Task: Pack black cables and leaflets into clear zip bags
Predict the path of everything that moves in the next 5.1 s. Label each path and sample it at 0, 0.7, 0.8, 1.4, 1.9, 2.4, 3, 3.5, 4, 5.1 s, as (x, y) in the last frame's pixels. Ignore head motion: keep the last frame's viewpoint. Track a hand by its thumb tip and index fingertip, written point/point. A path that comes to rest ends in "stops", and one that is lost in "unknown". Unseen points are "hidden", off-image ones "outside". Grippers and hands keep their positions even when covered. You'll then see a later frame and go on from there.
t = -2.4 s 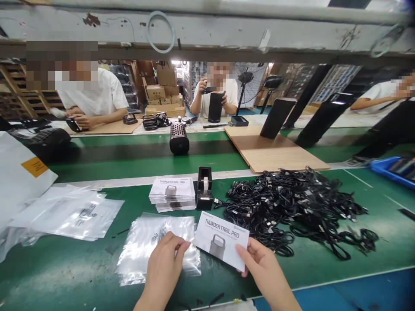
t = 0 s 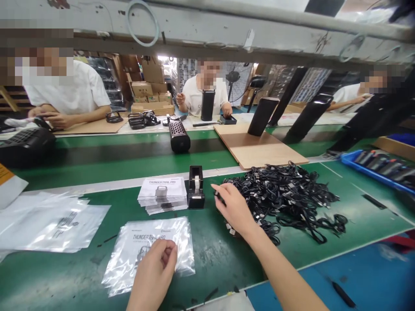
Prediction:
white ThunderTrail Pro leaflet: (150, 244) (146, 251) (150, 248) (157, 248) (151, 270) (160, 236) (161, 233) (159, 232) (158, 233) hidden
clear zip bag: (152, 253) (150, 255) (152, 256) (152, 250) (153, 266) (159, 233) (161, 231) (160, 233) (160, 235) hidden
coiled black cable: (221, 199) (185, 251) (183, 246) (173, 262) (156, 293) (160, 246) (163, 242) (166, 242) (166, 245) hidden
left hand: (177, 248)/(177, 254) (172, 248)/(171, 254) (172, 249)/(170, 255) (157, 233)/(158, 234) (148, 251)/(163, 223) (143, 223)/(156, 224) (139, 219)/(149, 215) (155, 221)/(156, 222) (154, 224)/(155, 223) unknown
right hand: (217, 199)/(210, 189) (198, 252)/(194, 246) (194, 249)/(193, 243) (156, 252)/(156, 252) (147, 284)/(163, 250) (175, 236)/(174, 210) (186, 216)/(169, 221) (196, 195)/(197, 193) (196, 201)/(198, 208) (198, 205)/(204, 197)

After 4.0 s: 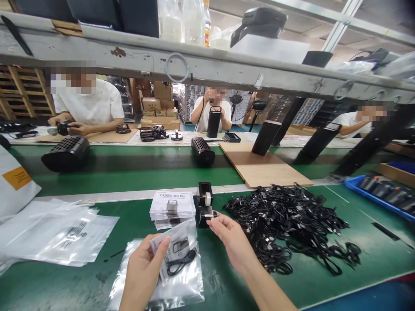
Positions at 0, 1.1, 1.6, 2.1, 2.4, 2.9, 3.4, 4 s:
white ThunderTrail Pro leaflet: (172, 203) (172, 203) (172, 203) (173, 203) (165, 260) (230, 252) (230, 258) (223, 267)
clear zip bag: (157, 276) (157, 276) (157, 276) (157, 276) (157, 276) (157, 276) (157, 276) (166, 270)
right hand: (211, 217)/(212, 225) (211, 222)/(216, 214) (182, 218)/(179, 203) (177, 208)/(176, 212) (181, 267)/(179, 237) (244, 255)/(237, 246) (245, 261)/(238, 254) (236, 269)/(230, 263)

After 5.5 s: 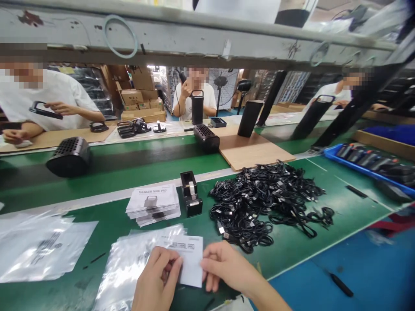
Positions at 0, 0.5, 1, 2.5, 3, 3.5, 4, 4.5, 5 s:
white ThunderTrail Pro leaflet: (180, 260) (154, 254) (151, 258) (143, 261) (140, 266) (136, 275) (151, 252) (152, 250) (154, 250)
clear zip bag: (144, 270) (146, 260) (146, 263) (143, 269) (143, 270) (142, 270) (152, 250) (153, 247) (156, 249)
coiled black cable: hidden hidden (218, 177) (170, 250) (158, 266) (136, 296) (153, 263) (156, 255) (158, 257)
left hand: (181, 258)/(182, 264) (180, 257)/(178, 266) (178, 255)/(178, 265) (170, 260)/(169, 261) unknown
right hand: (196, 262)/(198, 269) (219, 194)/(212, 195) (217, 179)/(212, 185) (182, 254)/(177, 252) unknown

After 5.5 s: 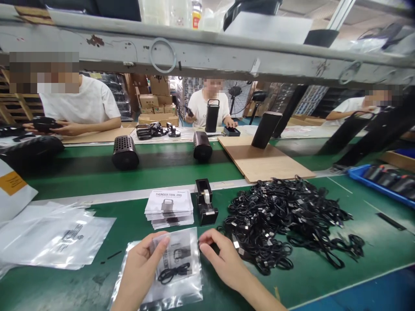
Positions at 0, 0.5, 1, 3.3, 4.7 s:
white ThunderTrail Pro leaflet: (172, 257) (172, 255) (168, 248) hidden hidden
clear zip bag: (172, 263) (173, 261) (169, 252) hidden hidden
coiled black cable: (174, 273) (174, 271) (172, 263) hidden hidden
white ThunderTrail Pro leaflet: (169, 202) (169, 202) (169, 202) (158, 214) (222, 271)
clear zip bag: (156, 281) (156, 281) (156, 281) (156, 281) (169, 272)
left hand: (171, 235)/(170, 234) (171, 237)/(168, 234) (166, 233)/(164, 229) (137, 262)/(162, 245) (195, 264)/(196, 268)
right hand: (203, 237)/(201, 237) (208, 203)/(209, 211) (203, 234)/(205, 247) (177, 221)/(169, 221) (233, 277)/(243, 292)

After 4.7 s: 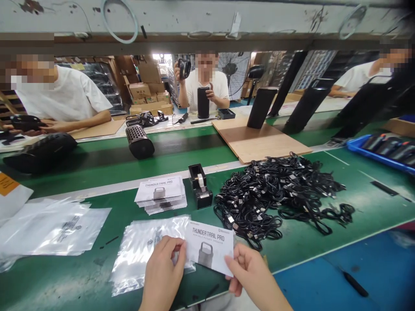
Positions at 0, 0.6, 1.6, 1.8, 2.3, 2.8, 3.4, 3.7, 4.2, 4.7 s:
white ThunderTrail Pro leaflet: (209, 248) (202, 248) (149, 240) (148, 242) (149, 244) (150, 245) (141, 222) (176, 272) (169, 233) (175, 237)
clear zip bag: (153, 253) (149, 255) (151, 250) (149, 252) (153, 252) (149, 254) (117, 239) (160, 279) (161, 236) (168, 247)
coiled black cable: hidden hidden hidden hidden (185, 246) (168, 253) (171, 275) (174, 292) (171, 246) (175, 252)
left hand: (184, 244)/(186, 247) (178, 243)/(181, 243) (180, 249)/(180, 256) (178, 247)/(176, 253) (175, 245)/(175, 250) (175, 250)/(176, 252) (117, 236)/(140, 202) (158, 241)/(159, 245) (154, 225)/(156, 223) (161, 224)/(158, 236)
right hand: (219, 252)/(230, 263) (216, 246)/(226, 258) (181, 247)/(182, 251) (219, 223)/(217, 224) (194, 251)/(193, 254) (180, 247)/(173, 245) (135, 256)/(140, 255) (174, 247)/(170, 252) (182, 208)/(175, 213) (196, 201)/(189, 199)

